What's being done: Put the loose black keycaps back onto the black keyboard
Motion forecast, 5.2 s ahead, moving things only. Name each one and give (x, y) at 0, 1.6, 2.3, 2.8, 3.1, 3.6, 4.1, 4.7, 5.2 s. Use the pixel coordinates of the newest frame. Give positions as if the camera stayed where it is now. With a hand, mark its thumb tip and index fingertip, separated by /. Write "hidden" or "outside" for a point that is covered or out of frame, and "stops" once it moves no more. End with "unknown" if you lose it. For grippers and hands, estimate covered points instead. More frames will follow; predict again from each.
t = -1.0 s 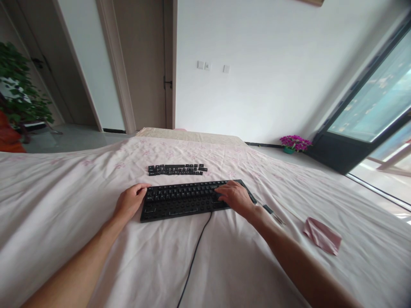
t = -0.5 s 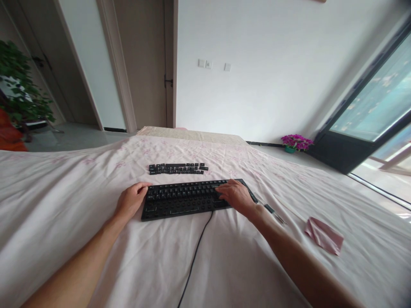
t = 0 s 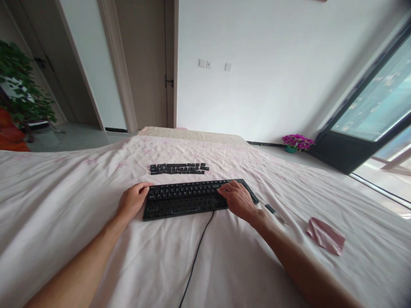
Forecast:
black keyboard: (198, 198) (200, 190) (199, 190) stops
left hand: (147, 188)/(152, 185) (143, 177)/(141, 171) (141, 175)/(143, 171) (141, 172)/(143, 169) (134, 173)/(140, 169) (121, 176)/(124, 172) (130, 173)/(127, 169) (134, 175)/(133, 170) (134, 176)/(132, 170)
right hand: (225, 195)/(217, 192) (253, 182)/(250, 177) (245, 183)/(244, 178) (245, 182)/(243, 178) (244, 182)/(242, 177) (243, 182)/(242, 178) (196, 165)/(195, 166) (154, 169)/(155, 168) (154, 168)/(154, 169)

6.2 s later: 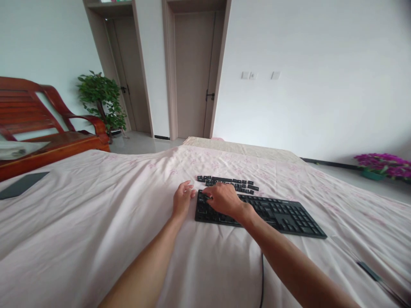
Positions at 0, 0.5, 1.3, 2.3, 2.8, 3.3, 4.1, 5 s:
wide black keycap: (205, 196) (205, 204) (201, 204) (201, 205) (201, 205) (202, 205) hidden hidden
black keycap: (207, 184) (207, 184) (207, 184) (207, 184) (207, 184) (207, 184) (207, 185) (234, 203)
left hand: (191, 187)/(190, 183) (194, 189)/(196, 186) (193, 191)/(197, 189) (195, 192)/(198, 190) (195, 192)/(198, 190) (195, 191)/(198, 190) (196, 192)/(199, 189) (229, 206)/(231, 198)
right hand: (211, 197)/(206, 194) (213, 210)/(207, 206) (206, 206)/(200, 202) (205, 208)/(202, 211) (207, 209)/(203, 212) (209, 200)/(203, 200) (207, 183)/(207, 184) (237, 202)/(239, 205)

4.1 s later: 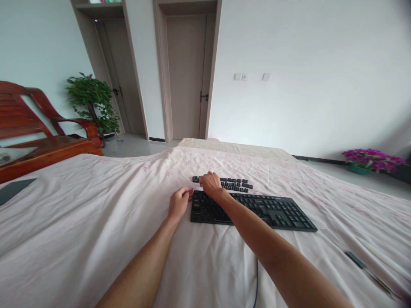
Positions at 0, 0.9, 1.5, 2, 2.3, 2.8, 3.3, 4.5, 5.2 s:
black keycap: (202, 185) (227, 201) (224, 206) (224, 207) (223, 207) (214, 203) (206, 205) (205, 205) hidden
left hand: (191, 192)/(194, 189) (223, 205)/(225, 197) (223, 207)/(226, 202) (223, 209)/(225, 203) (222, 209)/(224, 204) (194, 194)/(196, 189) (195, 197)/(198, 191) stops
right hand: (202, 183)/(202, 184) (231, 201)/(232, 203) (228, 206)/(226, 207) (226, 208)/(225, 209) (225, 208)/(223, 210) (216, 204)/(214, 202) (208, 206)/(206, 206) (211, 211)/(208, 212) (209, 182)/(208, 184)

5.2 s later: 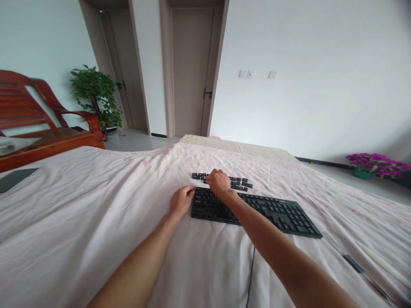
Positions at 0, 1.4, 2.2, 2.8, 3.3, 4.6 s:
black keycap: (205, 181) (201, 191) (210, 203) (209, 202) hidden hidden
left hand: (194, 191)/(198, 188) (202, 192)/(202, 189) (195, 192)/(198, 189) (196, 192)/(199, 191) (196, 192)/(199, 191) (200, 194)/(202, 186)
right hand: (209, 179)/(208, 181) (201, 192)/(204, 196) (213, 203)/(212, 204) (212, 205)/(210, 208) (215, 213)/(210, 211) (232, 206)/(224, 199)

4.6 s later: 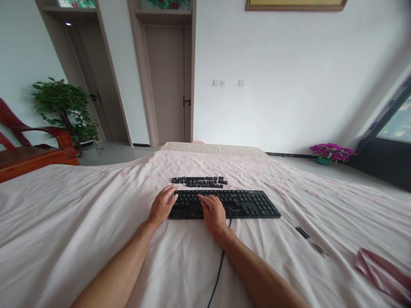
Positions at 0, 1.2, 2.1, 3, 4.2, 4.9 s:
black keycap: (187, 185) (187, 185) (186, 187) (184, 198) (192, 203) (190, 203)
left hand: (176, 196)/(178, 188) (189, 211)/(190, 194) (168, 189)/(171, 184) (169, 190)/(173, 186) (171, 191)/(175, 189) (171, 191)/(176, 189)
right hand: (204, 202)/(198, 196) (191, 180)/(189, 182) (187, 186)/(186, 185) (185, 199)/(184, 197) (192, 204)/(192, 203) (190, 205)/(193, 208)

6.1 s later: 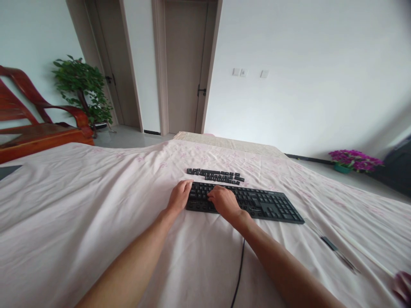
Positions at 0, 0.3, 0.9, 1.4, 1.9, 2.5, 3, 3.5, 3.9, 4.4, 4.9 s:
black keycap: (206, 179) (206, 179) (206, 179) (206, 177) (205, 177) (210, 180) (220, 188) (216, 197) stops
right hand: (211, 198)/(210, 200) (214, 200)/(209, 202) (216, 181)/(210, 180) (208, 175)/(208, 177) (207, 176)/(205, 178) (211, 182)/(209, 181) (221, 191)/(219, 188) (219, 198)/(216, 195) (216, 197)/(213, 197) (215, 197)/(213, 199) (222, 204)/(213, 202)

